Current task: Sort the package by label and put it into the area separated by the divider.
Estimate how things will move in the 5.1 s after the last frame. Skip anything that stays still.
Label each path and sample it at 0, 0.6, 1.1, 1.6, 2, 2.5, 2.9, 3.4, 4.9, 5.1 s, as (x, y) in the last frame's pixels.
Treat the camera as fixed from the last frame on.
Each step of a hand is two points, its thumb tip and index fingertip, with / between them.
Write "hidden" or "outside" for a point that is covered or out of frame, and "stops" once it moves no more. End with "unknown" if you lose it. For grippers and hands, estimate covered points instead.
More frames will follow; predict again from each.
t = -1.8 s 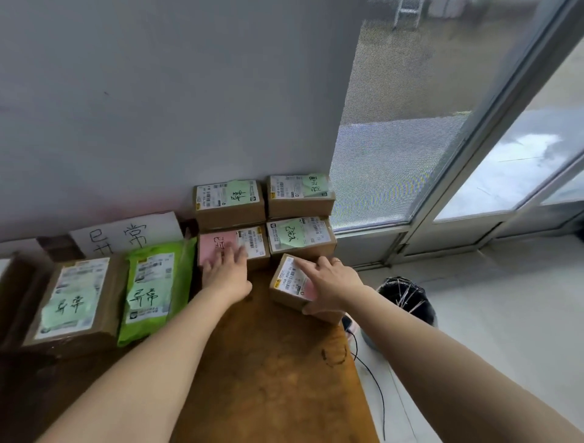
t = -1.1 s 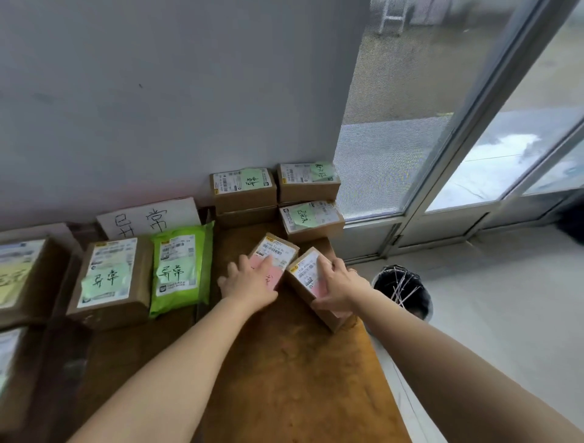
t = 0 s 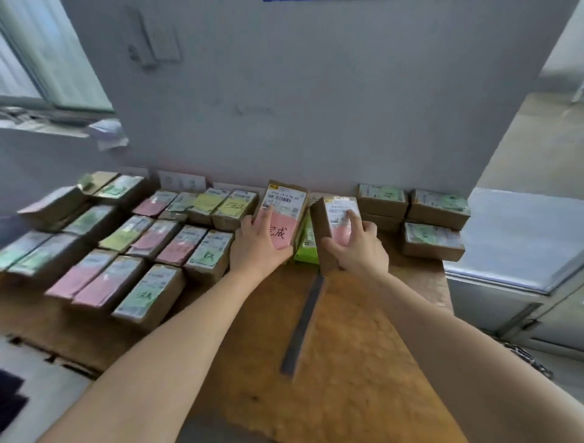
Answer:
cardboard box with pink 已完成 note: (279, 216) (184, 290) (191, 311) (191, 304) (191, 314) stops
cardboard box with pink 异常 note: (338, 228) (221, 251) (222, 269) (215, 261) (125, 231) (42, 217) (38, 206) (71, 187) (263, 221) (279, 257)
left hand: (292, 245)/(269, 204) (181, 302)/(165, 276) (172, 348)/(191, 303) (183, 317)/(194, 291) (124, 232)/(131, 222) (29, 214)/(41, 205) (18, 202)/(34, 202) (16, 199)/(25, 194) (223, 221)/(235, 216) (251, 237)/(261, 225)
right hand: (325, 236)/(348, 210) (212, 260)/(235, 231) (213, 276)/(241, 245) (204, 269)/(231, 237) (122, 244)/(150, 210) (51, 217)/(81, 200) (46, 207)/(76, 193) (74, 184)/(96, 175) (273, 218)/(289, 216) (289, 254)/(299, 252)

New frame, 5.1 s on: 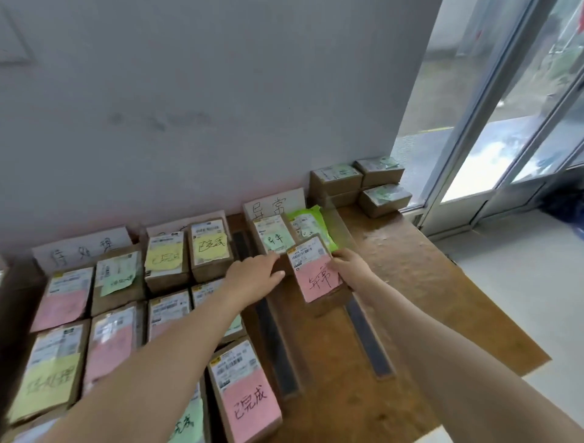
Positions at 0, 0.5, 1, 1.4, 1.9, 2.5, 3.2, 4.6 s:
cardboard box with pink 异常 note: (317, 272) (293, 298) (286, 301) stops
cardboard box with green 待处理 note: (379, 170) (379, 170) (379, 170) (379, 170) (379, 170) (379, 170) (379, 170) (399, 189)
left hand: (284, 267)/(279, 249) (278, 286)/(259, 254) (266, 290)/(251, 256) (280, 273)/(277, 247) (334, 267)/(327, 251) (348, 258)/(340, 246) (378, 198)/(373, 188) (368, 192)/(364, 184)
right hand: (329, 263)/(328, 257) (309, 291)/(304, 279) (300, 291)/(302, 277) (330, 266)/(327, 259) (381, 275)/(374, 274) (381, 276)/(376, 274) (403, 206)/(395, 198) (390, 201)/(380, 177)

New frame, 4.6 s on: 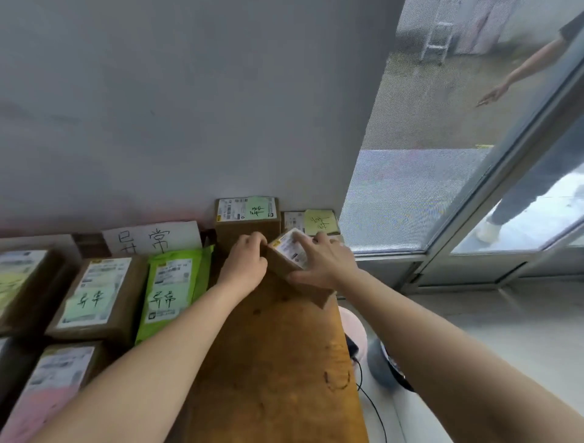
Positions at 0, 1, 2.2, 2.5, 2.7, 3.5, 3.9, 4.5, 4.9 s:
cardboard box with green 待处理 note: (301, 263) (262, 337) (266, 338) (266, 338) (266, 338) (259, 311) (158, 327) outside outside
cardboard box with green 已完成 note: (336, 241) (317, 254) (314, 263) (292, 246) (262, 252) (190, 281) outside outside outside
left hand: (260, 254)/(265, 239) (266, 300)/(258, 273) (311, 286)/(305, 236) (289, 273)/(279, 220) (265, 278)/(243, 223) (201, 311)/(166, 255) (31, 412)/outside outside outside
right hand: (285, 276)/(294, 232) (302, 271)/(298, 258) (335, 262)/(335, 245) (323, 239)/(321, 249) (292, 285)/(290, 280) (234, 321)/(258, 280) (147, 340)/(167, 280) outside outside

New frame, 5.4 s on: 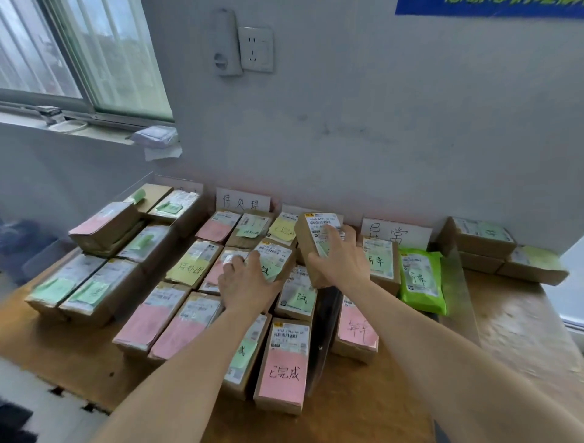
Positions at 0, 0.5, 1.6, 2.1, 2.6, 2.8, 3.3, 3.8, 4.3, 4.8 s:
cardboard box with green 待处理 note: (322, 245) (313, 225) (197, 198) (200, 232) (201, 233) (211, 221) (215, 214) (217, 215) (217, 215) hidden
left hand: (283, 275)/(254, 253) (283, 256)/(265, 247) (187, 194)/(189, 185) (172, 217)/(179, 211) (173, 226)/(178, 214) (176, 220)/(179, 209) (182, 213)/(184, 204) (192, 205)/(198, 196) (300, 216)/(308, 207) (488, 270)/(488, 261)
right hand: (312, 252)/(324, 226) (303, 230)/(319, 207) (205, 197)/(221, 192) (201, 229)/(222, 222) (208, 230)/(229, 225) (219, 218)/(234, 216) (220, 210)/(228, 214) (236, 204)/(245, 195) (336, 233)/(350, 219) (542, 302)/(547, 281)

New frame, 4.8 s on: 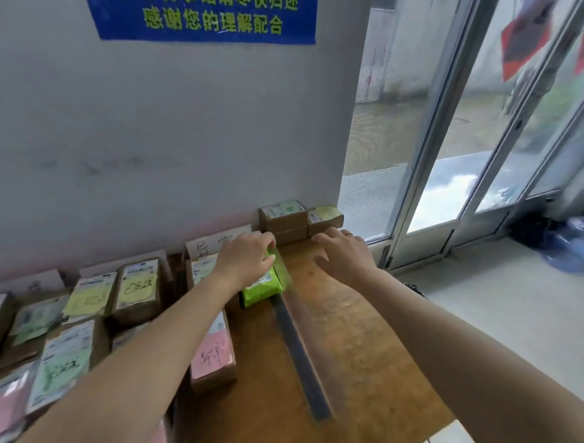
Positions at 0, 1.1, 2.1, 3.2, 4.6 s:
cardboard box with green 异常 note: (283, 215) (282, 218) (288, 224) (326, 258) (326, 241)
left hand: (273, 249)/(272, 242) (291, 214)/(286, 198) (293, 224)/(288, 197) (296, 238)/(286, 218) (314, 240)/(292, 222)
right hand: (313, 254)/(312, 236) (311, 213)/(305, 203) (301, 225)/(295, 192) (321, 250)/(324, 227) (324, 236)/(329, 219)

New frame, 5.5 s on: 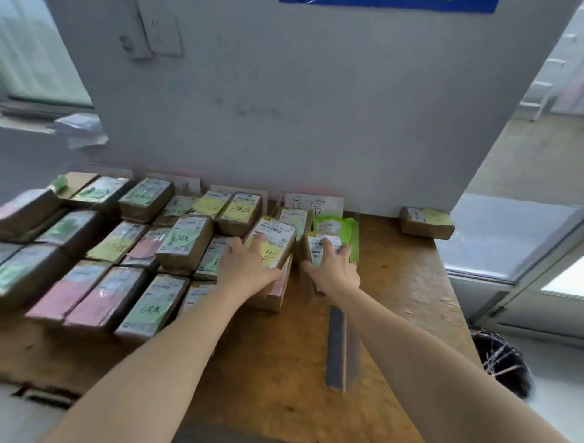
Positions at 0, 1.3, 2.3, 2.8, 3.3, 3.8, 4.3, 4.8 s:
cardboard box with pink 异常 note: (276, 283) (276, 283) (276, 283) (272, 266) (280, 269) stops
cardboard box with green 异常 note: (323, 260) (314, 293) (313, 289) (315, 288) (315, 284) (315, 285) (315, 286) (320, 288)
cardboard box with yellow 异常 note: (266, 250) (256, 320) (255, 332) (263, 334) (263, 334) (265, 341) (265, 341) (267, 345)
left hand: (281, 269)/(261, 230) (276, 336)/(252, 298) (267, 334)/(264, 308) (285, 287)/(275, 262) (293, 287)/(285, 270) (284, 328)/(270, 289) (286, 323)/(267, 289) (319, 273)/(314, 257)
right hand: (304, 259)/(324, 240) (307, 309)/(313, 297) (306, 304)/(306, 292) (308, 298)/(315, 275) (310, 291)/(316, 275) (316, 321)/(318, 298) (316, 316)/(316, 296) (338, 276)/(339, 259)

